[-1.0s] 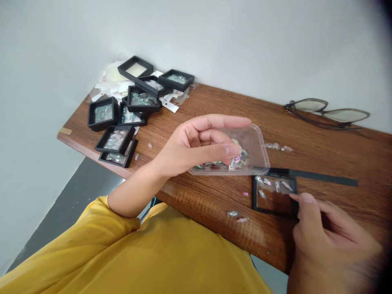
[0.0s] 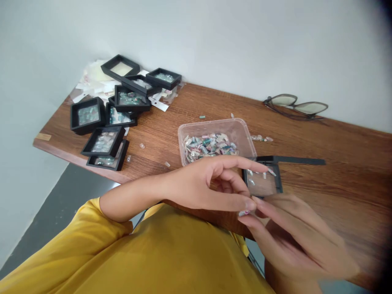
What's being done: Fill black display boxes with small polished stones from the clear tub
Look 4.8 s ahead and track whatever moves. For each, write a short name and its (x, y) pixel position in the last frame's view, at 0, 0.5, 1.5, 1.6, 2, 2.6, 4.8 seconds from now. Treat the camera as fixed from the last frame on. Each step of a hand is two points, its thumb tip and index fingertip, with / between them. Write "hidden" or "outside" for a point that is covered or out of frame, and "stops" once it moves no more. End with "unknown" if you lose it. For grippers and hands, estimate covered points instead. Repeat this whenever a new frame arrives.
pink and white polished stone: (244, 213) (249, 217) (262, 182) stops
left hand: (269, 212)/(274, 175) (268, 220)/(275, 189) (239, 167)/(245, 153) (236, 163)/(242, 149) (218, 143)/(219, 130) (193, 126)/(219, 118) (239, 174)/(238, 179)
right hand: (240, 205)/(257, 197) (246, 211)/(250, 207) (262, 186)/(261, 185) (262, 186)/(261, 185) (266, 183)/(265, 186) (294, 186)/(289, 182) (298, 191)/(289, 202)

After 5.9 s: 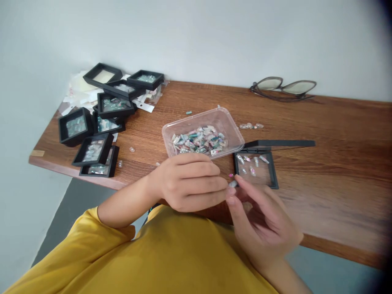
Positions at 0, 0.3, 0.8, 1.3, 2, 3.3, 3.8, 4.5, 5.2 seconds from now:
gray-blue polished stone: (233, 185) (237, 189) (246, 197) (262, 175) stops
left hand: (224, 198)/(229, 196) (229, 206)/(237, 204) (232, 210)/(243, 209) (219, 174)/(226, 168) (185, 139)/(193, 134) (189, 139)/(204, 136) (198, 145)/(218, 140) (202, 164)/(206, 167) (194, 149)/(202, 155)
right hand: (229, 192)/(237, 175) (227, 196)/(228, 181) (239, 198)/(239, 184) (258, 180)/(258, 167) unknown

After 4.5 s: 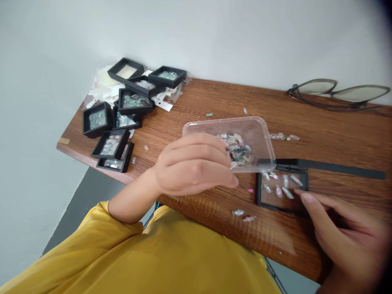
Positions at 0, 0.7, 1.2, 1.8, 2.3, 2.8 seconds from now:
clear plastic tub of stones: (230, 145) (230, 145) (230, 145) (231, 145) (236, 158) (232, 149)
left hand: (225, 180)/(229, 185) (217, 163)/(226, 170) (214, 147)/(224, 145) (203, 157)/(212, 133) (201, 153)/(220, 143) (202, 154)/(213, 135)

